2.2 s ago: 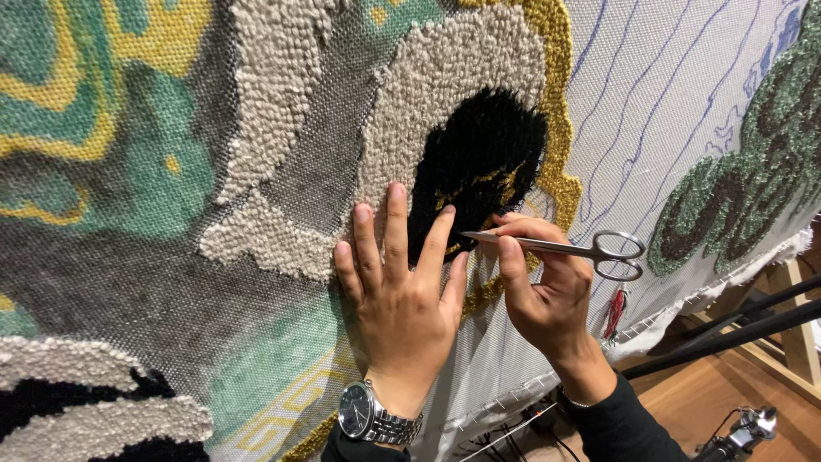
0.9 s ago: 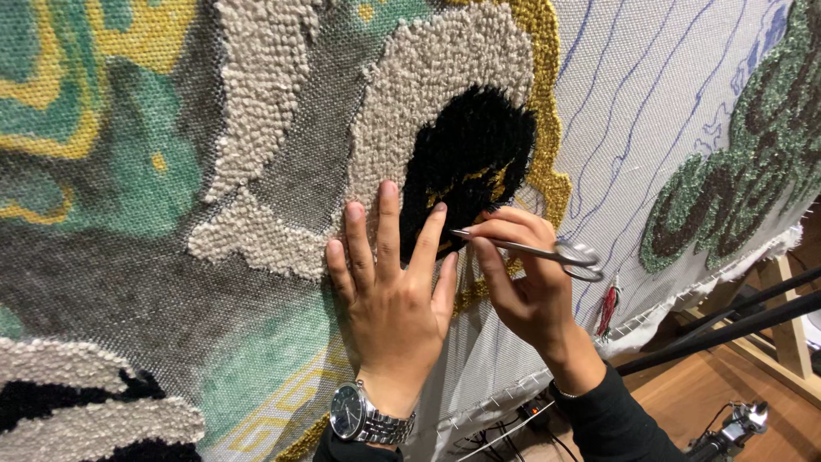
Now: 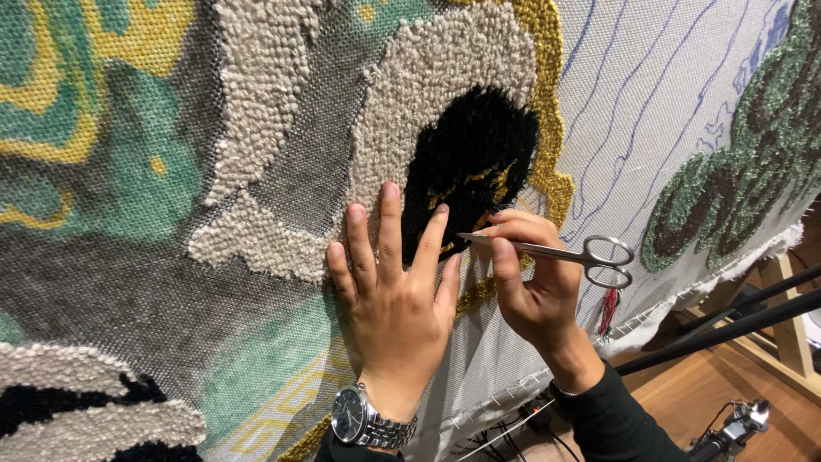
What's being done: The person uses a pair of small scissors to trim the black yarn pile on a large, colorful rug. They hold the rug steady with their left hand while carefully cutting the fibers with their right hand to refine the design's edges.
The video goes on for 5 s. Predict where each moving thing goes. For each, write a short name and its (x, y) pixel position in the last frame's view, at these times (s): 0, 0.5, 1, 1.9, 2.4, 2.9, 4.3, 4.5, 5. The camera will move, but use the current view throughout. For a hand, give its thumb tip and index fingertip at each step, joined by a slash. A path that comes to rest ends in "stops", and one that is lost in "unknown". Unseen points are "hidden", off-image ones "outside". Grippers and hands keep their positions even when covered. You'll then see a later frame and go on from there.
small silver scissors: (559, 254) (566, 255) (561, 260) (567, 265) (528, 267) (532, 267) (526, 269) (536, 267) (532, 266)
right hand: (497, 241)/(496, 229) (504, 242)/(499, 230) (498, 243)/(494, 230) (505, 247)/(502, 237) (476, 249)/(476, 236) stops

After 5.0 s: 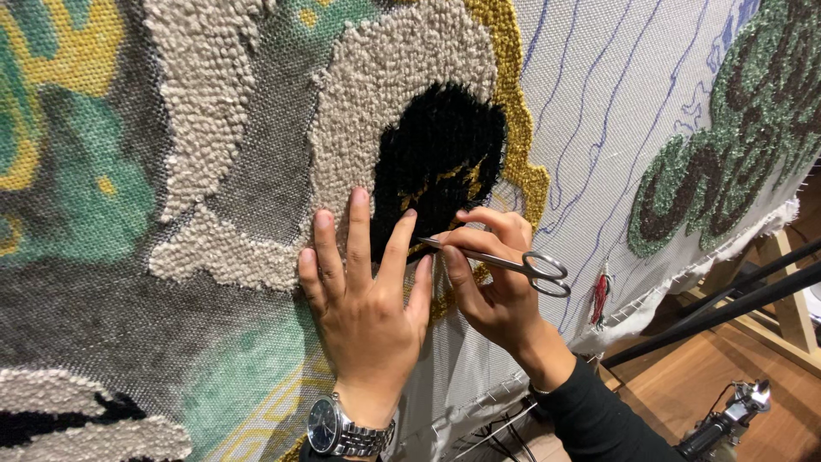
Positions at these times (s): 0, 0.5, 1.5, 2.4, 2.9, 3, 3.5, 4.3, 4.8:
small silver scissors: (503, 263) (516, 262) (513, 264) (497, 262) (526, 264) (523, 263) (523, 262) (510, 266) (521, 263)
right hand: (443, 248)/(444, 238) (453, 249)/(452, 242) (449, 250)/(448, 241) (441, 245)/(439, 236) (461, 247)/(457, 238) (459, 247)/(455, 239) (458, 243)/(452, 236) (446, 249)/(446, 242) (457, 247)/(451, 242)

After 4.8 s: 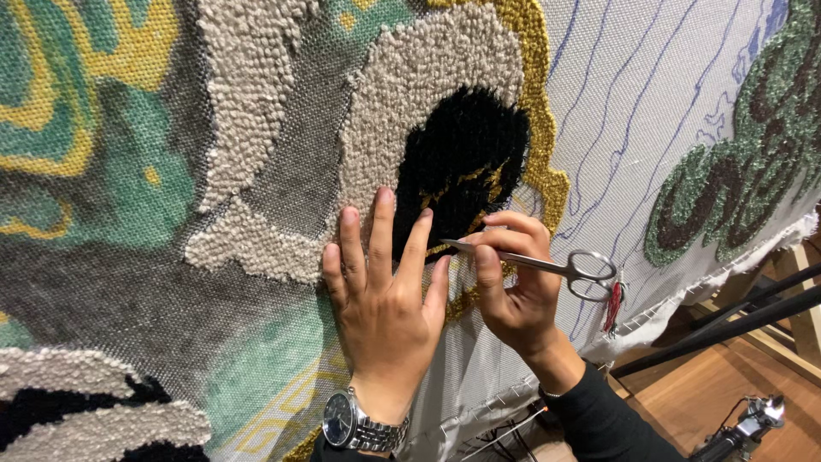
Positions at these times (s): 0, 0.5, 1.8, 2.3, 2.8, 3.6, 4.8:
small silver scissors: (541, 266) (510, 267) (531, 268) (531, 268) (519, 268) (521, 265) (508, 272)
right hand: (478, 248)/(472, 243) (457, 249)/(456, 239) (469, 246)/(468, 242) (467, 245)/(464, 239) (461, 248)/(458, 240) (461, 248)/(460, 240) (451, 254)/(452, 245)

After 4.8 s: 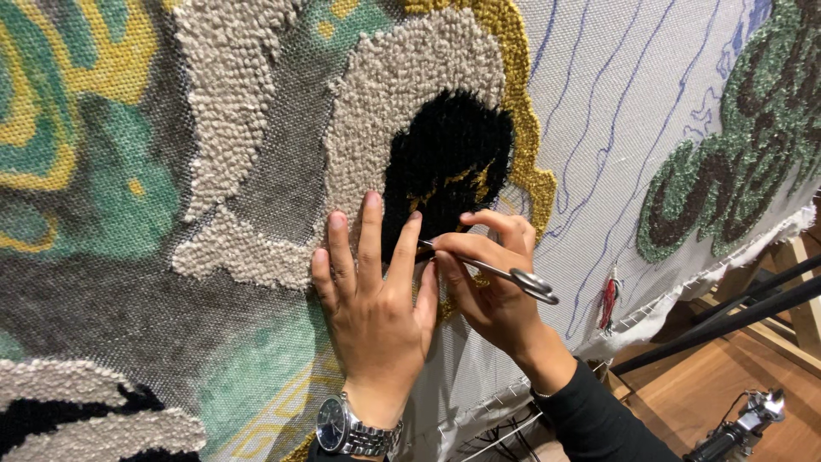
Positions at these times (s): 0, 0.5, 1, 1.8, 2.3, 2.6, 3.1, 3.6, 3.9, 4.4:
small silver scissors: (498, 272) (506, 265) (498, 268) (521, 265) (519, 268) (506, 266) (512, 263) (515, 264) (503, 268) (495, 269)
right hand: (440, 256)/(441, 246) (444, 250)/(445, 242) (444, 256)/(444, 247) (458, 248)/(457, 244) (456, 246)/(455, 240) (446, 249)/(447, 243) (450, 248)/(451, 243) (450, 247)/(452, 241) (446, 253)/(444, 242) (439, 254)/(439, 240)

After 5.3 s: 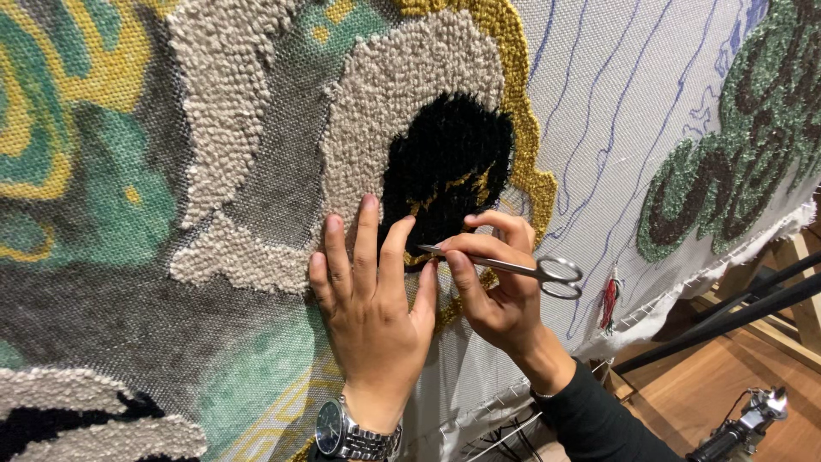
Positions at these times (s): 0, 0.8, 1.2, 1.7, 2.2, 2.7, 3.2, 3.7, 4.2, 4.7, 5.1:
small silver scissors: (513, 268) (500, 268) (513, 270) (494, 269) (507, 268) (583, 228) (598, 193) (610, 189) (618, 191) (590, 216) (594, 237)
left hand: (433, 271)/(406, 222) (433, 269)/(406, 221) (433, 268)/(404, 219) (428, 271)/(403, 218) (431, 270)/(404, 220) (439, 268)/(411, 223) (450, 312)/(420, 252) (441, 313)/(388, 250) (482, 310)/(451, 246) (494, 294)/(473, 240) (490, 292)/(480, 245)
right hand: (449, 256)/(445, 249) (436, 255)/(434, 243) (450, 253)/(444, 246) (433, 253)/(432, 240) (444, 254)/(440, 245) (550, 219)/(517, 231) (566, 195)/(547, 192) (571, 193)/(560, 192) (584, 190)/(573, 182) (537, 230)/(528, 214) (529, 243)/(527, 223)

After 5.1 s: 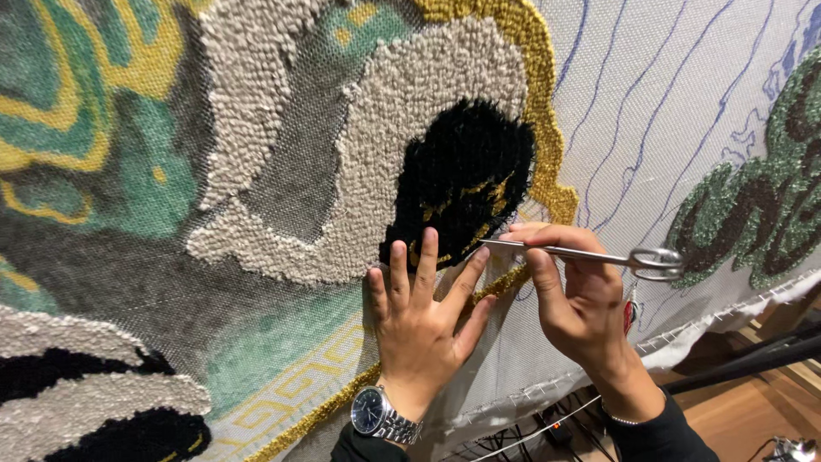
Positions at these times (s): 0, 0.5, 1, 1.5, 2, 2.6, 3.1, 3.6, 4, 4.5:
small silver scissors: (597, 257) (598, 266) (578, 274) (540, 269) (572, 262) (557, 265) (581, 257) (561, 258) (562, 263) (543, 263)
left hand: (490, 299)/(485, 251) (483, 303)/(470, 254) (490, 302)/(482, 250) (485, 303)/(484, 248) (471, 296)/(474, 233) (463, 300)/(471, 241) (471, 202)/(449, 113) stops
right hand: (530, 255)/(531, 235) (531, 259)/(537, 237) (513, 259)/(513, 241) (492, 249)/(491, 230) (513, 251)/(513, 234) (500, 249)/(499, 233) (516, 245)/(512, 232) (496, 243)/(496, 231) (499, 244)/(497, 233) (489, 243)/(491, 228)

